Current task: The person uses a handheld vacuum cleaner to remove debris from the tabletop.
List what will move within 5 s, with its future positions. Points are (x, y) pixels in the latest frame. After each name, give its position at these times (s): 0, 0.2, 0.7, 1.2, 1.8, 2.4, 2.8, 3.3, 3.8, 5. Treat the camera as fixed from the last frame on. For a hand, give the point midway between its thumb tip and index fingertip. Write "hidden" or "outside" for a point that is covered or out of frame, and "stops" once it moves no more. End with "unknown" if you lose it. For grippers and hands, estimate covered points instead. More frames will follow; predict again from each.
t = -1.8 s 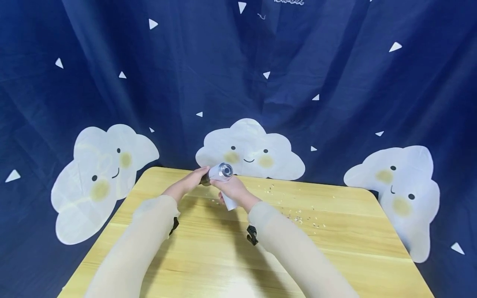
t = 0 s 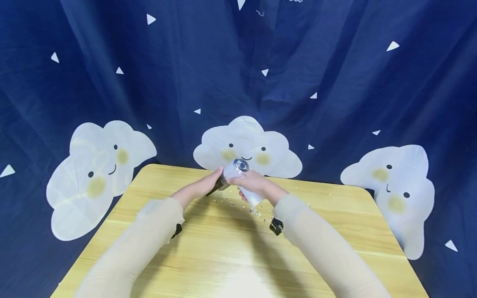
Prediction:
white handheld vacuum cleaner: (234, 173) (235, 173) (237, 175) (237, 175) (243, 173) (242, 172) (244, 171) (244, 170) (244, 170) (248, 171)
right hand: (229, 183) (231, 184) (234, 187) (235, 187) (241, 185) (240, 185) (241, 183) (240, 181) (239, 180) (244, 180)

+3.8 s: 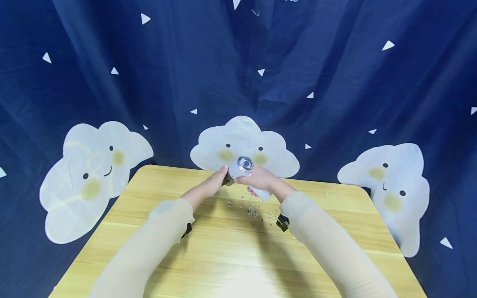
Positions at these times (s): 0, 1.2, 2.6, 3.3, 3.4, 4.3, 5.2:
white handheld vacuum cleaner: (241, 171) (245, 171) (240, 169) (245, 170) (246, 170) (251, 176) (254, 180)
left hand: (228, 166) (232, 165) (230, 164) (235, 164) (235, 165) (239, 170) (243, 177)
right hand: (236, 180) (241, 180) (235, 180) (240, 181) (240, 181) (246, 189) (251, 194)

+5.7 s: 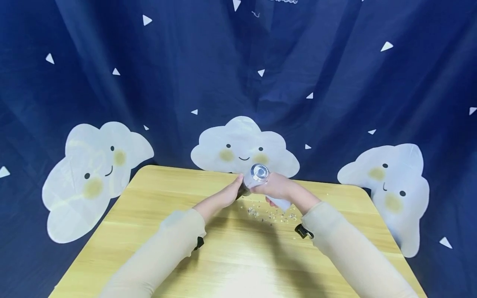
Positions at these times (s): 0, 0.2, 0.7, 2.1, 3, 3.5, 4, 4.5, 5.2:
white handheld vacuum cleaner: (254, 179) (252, 177) (248, 173) (256, 171) (262, 176) (264, 180) (266, 183) (266, 185) (270, 185)
left hand: (245, 177) (243, 175) (238, 169) (245, 165) (251, 172) (253, 176) (254, 180) (253, 183) (260, 184)
right hand: (253, 193) (252, 192) (247, 187) (254, 185) (260, 190) (262, 194) (263, 197) (264, 199) (270, 199)

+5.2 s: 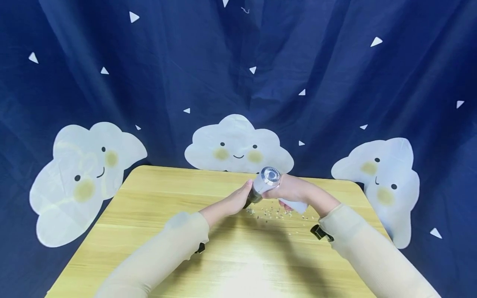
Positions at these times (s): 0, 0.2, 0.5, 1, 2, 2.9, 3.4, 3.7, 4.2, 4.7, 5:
white handheld vacuum cleaner: (264, 182) (265, 182) (268, 183) (270, 184) (264, 179) (259, 171) (260, 170) (265, 171) (269, 171) (272, 173) (274, 174)
left hand: (254, 182) (256, 183) (257, 182) (258, 183) (254, 174) (249, 166) (251, 165) (255, 165) (260, 169) (263, 170) (266, 172)
right hand: (264, 197) (265, 197) (269, 198) (271, 200) (267, 195) (260, 185) (262, 184) (267, 185) (270, 187) (273, 188) (276, 189)

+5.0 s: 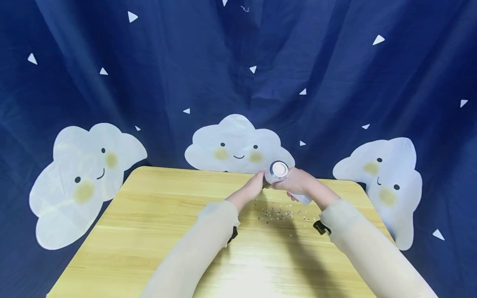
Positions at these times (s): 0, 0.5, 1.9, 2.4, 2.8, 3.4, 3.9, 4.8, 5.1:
white handheld vacuum cleaner: (275, 175) (273, 174) (280, 176) (283, 181) (283, 184) (279, 187) (272, 186) (266, 189) (271, 188)
left hand: (267, 173) (264, 168) (271, 175) (272, 179) (272, 183) (267, 187) (260, 185) (252, 185) (258, 188)
right hand: (277, 190) (276, 188) (281, 192) (283, 196) (281, 199) (276, 201) (270, 200) (262, 203) (267, 202)

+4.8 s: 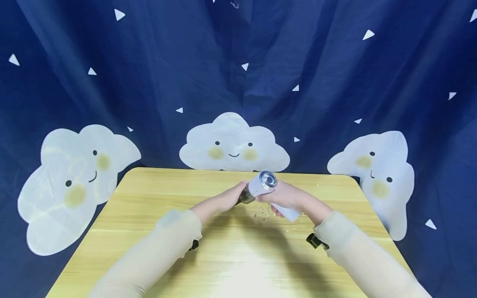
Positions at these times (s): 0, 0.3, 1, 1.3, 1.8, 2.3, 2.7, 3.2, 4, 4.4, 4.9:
white handheld vacuum cleaner: (261, 186) (266, 185) (277, 188) (279, 188) (284, 189) (289, 191) (292, 192) (286, 188) (285, 181) (282, 178) (280, 177)
left hand: (248, 183) (253, 185) (264, 191) (266, 192) (271, 190) (275, 192) (277, 193) (273, 188) (274, 181) (273, 177) (270, 175)
right hand: (258, 200) (263, 199) (276, 205) (279, 206) (284, 206) (289, 208) (293, 209) (288, 205) (285, 197) (286, 195) (283, 193)

